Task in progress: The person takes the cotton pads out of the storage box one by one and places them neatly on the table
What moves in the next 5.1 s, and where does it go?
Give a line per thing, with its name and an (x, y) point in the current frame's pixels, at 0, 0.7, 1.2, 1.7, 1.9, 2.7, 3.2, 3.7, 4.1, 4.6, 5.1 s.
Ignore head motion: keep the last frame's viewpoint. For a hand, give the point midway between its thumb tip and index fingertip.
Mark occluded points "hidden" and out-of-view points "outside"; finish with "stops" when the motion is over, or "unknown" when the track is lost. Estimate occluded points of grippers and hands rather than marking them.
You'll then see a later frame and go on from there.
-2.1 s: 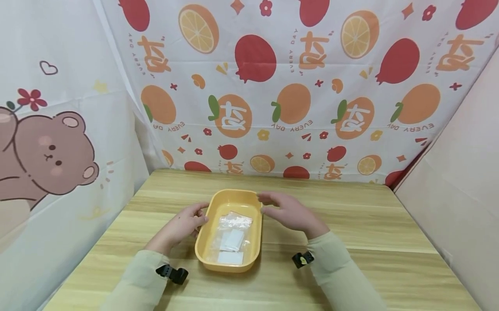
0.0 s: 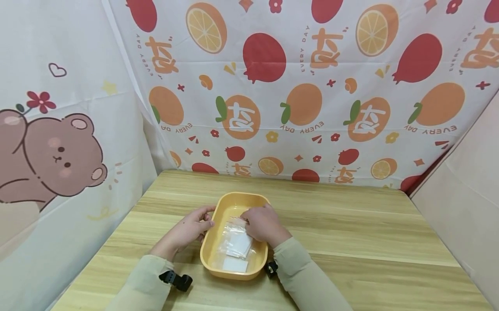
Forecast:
cotton pad in clear bag: (239, 240) (240, 236) (241, 232) (242, 233) (243, 232) (248, 231) (249, 225) (257, 221) (265, 216) (272, 214) (283, 214)
right hand: (230, 226) (227, 217) (226, 216) (225, 215) (227, 215) (232, 213) (233, 209) (242, 204) (252, 199) (261, 197) (272, 196)

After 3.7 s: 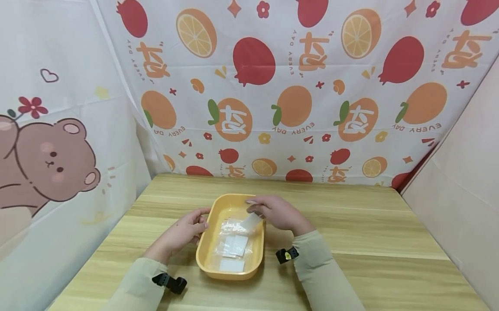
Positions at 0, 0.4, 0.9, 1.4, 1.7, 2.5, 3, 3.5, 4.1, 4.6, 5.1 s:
cotton pad in clear bag: (250, 221) (244, 210) hidden hidden (282, 212) (289, 230) (286, 234) (284, 236) (285, 235) (285, 236) (283, 238)
right hand: (236, 206) (246, 200) (255, 197) (265, 196) (271, 199) (270, 216) (268, 220) (265, 222) (262, 218) (264, 216) (265, 210)

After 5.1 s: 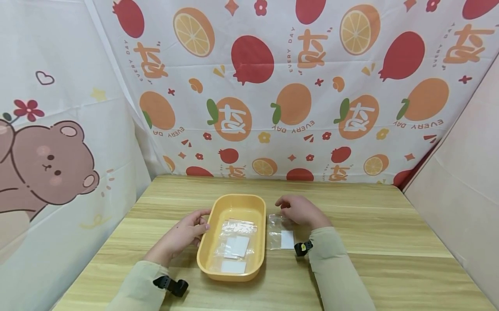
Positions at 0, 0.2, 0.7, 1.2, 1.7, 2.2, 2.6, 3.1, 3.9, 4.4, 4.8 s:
right hand: (266, 209) (265, 208) (262, 208) (257, 206) (248, 210) (232, 216) (224, 222) (222, 225) (227, 229) (227, 229) (223, 225)

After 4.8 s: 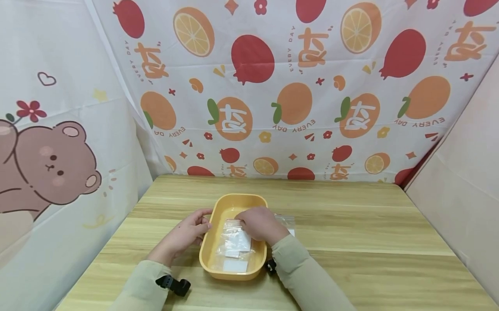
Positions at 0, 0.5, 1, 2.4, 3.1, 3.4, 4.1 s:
cotton pad in clear bag: (242, 239) (243, 236) (240, 235) (246, 222) (269, 214) (282, 215) (310, 221)
right hand: (224, 224) (224, 221) (224, 219) (233, 206) (259, 195) (272, 196) (298, 201)

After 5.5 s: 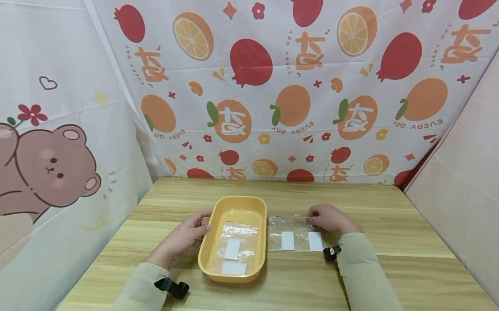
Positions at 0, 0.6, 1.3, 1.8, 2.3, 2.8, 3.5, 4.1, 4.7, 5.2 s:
right hand: (296, 223) (295, 216) (292, 206) (289, 201) (284, 201) (276, 204) (254, 218) (236, 226) (225, 227) (226, 234)

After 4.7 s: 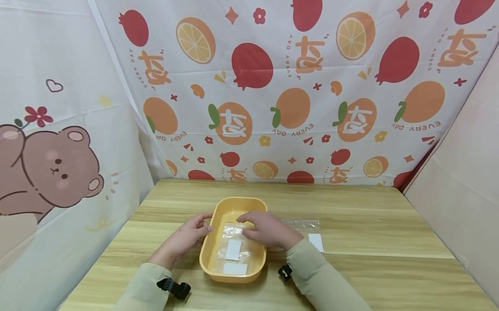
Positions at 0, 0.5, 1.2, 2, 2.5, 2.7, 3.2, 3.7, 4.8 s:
cotton pad in clear bag: (235, 248) (235, 248) (234, 247) (233, 245) (235, 244) (235, 243) (235, 238) (240, 227) (265, 218)
right hand: (226, 228) (228, 235) (224, 231) (222, 229) (219, 231) (219, 227) (221, 223) (230, 214) (259, 203)

